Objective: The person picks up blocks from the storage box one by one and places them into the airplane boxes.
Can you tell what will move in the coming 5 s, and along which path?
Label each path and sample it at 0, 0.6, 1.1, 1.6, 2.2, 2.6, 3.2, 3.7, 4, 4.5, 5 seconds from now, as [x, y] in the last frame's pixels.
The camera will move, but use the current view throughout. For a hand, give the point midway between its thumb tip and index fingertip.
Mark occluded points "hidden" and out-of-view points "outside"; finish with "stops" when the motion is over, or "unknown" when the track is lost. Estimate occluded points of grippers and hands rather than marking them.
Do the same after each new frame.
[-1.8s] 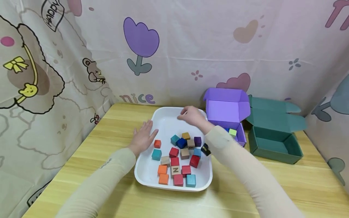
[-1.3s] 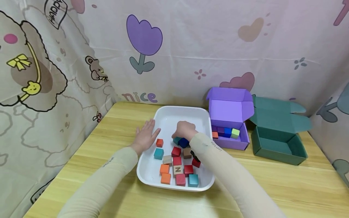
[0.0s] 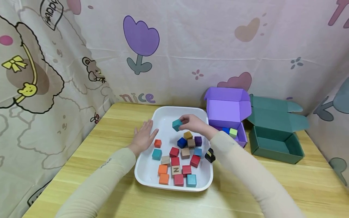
teal wooden block: [177, 125] [196, 119] [214, 121] [220, 130] [220, 133] stops
right hand: [174, 126] [194, 120] [213, 122] [220, 132] [221, 135] [222, 136] [219, 132] [202, 110] [183, 115] [177, 136] [176, 144]

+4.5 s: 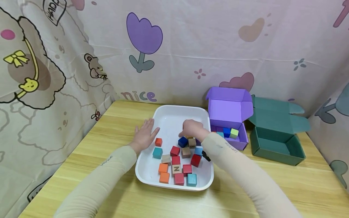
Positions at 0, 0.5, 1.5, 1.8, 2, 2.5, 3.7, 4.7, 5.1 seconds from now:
dark blue wooden block: [183, 142] [183, 145] [176, 124] [183, 122] [188, 122] [204, 120] [229, 133] stops
right hand: [178, 135] [177, 143] [173, 124] [180, 123] [185, 123] [202, 119] [229, 135] [225, 132] [206, 110]

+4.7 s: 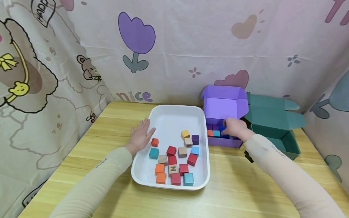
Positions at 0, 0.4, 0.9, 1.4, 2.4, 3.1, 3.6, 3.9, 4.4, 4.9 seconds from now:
yellow wooden block: [185, 134] [185, 134] [185, 134] [185, 137] [181, 123] [189, 117] [211, 118] [223, 121] [232, 127] [233, 133]
right hand: [221, 131] [201, 109] [177, 122] [180, 136] [180, 124] [187, 117] [209, 117] [220, 122] [229, 128] [232, 134]

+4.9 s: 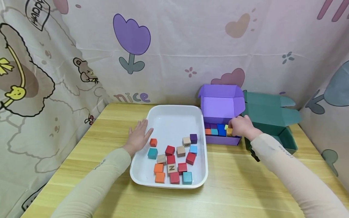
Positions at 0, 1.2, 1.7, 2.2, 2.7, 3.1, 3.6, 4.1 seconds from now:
teal wooden block: [153, 153] [153, 153] [153, 153] [153, 153] [153, 153] [150, 153] [153, 144] [168, 133]
right hand: [229, 132] [220, 121] [193, 109] [161, 122] [148, 150] [148, 157] [150, 146] [163, 135]

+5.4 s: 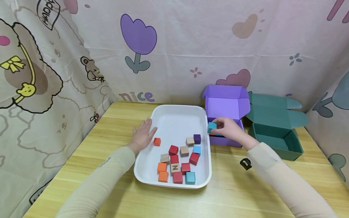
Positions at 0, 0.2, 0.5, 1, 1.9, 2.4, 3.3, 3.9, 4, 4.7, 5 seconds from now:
teal wooden block: [212, 128] [214, 129] [214, 131] [212, 133] [212, 135] hidden hidden [212, 136] stops
red wooden block: [173, 150] [173, 150] [173, 150] [173, 150] [173, 150] [173, 150] [173, 150] [173, 150] [172, 150] [172, 135] [173, 129]
right hand: [209, 128] [211, 130] [212, 133] [209, 135] [210, 137] [210, 134] [172, 130] [167, 149] [168, 152] [168, 137] [170, 131]

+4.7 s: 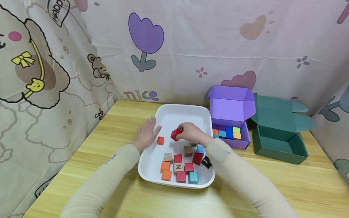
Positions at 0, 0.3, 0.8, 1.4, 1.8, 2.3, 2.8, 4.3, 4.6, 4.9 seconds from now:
red wooden block: [176, 134] [178, 128] [186, 124] [195, 121] [202, 120] [210, 122] [221, 126] [224, 135] stops
right hand: [173, 136] [175, 130] [184, 124] [194, 121] [201, 121] [209, 123] [220, 128] [224, 136] stops

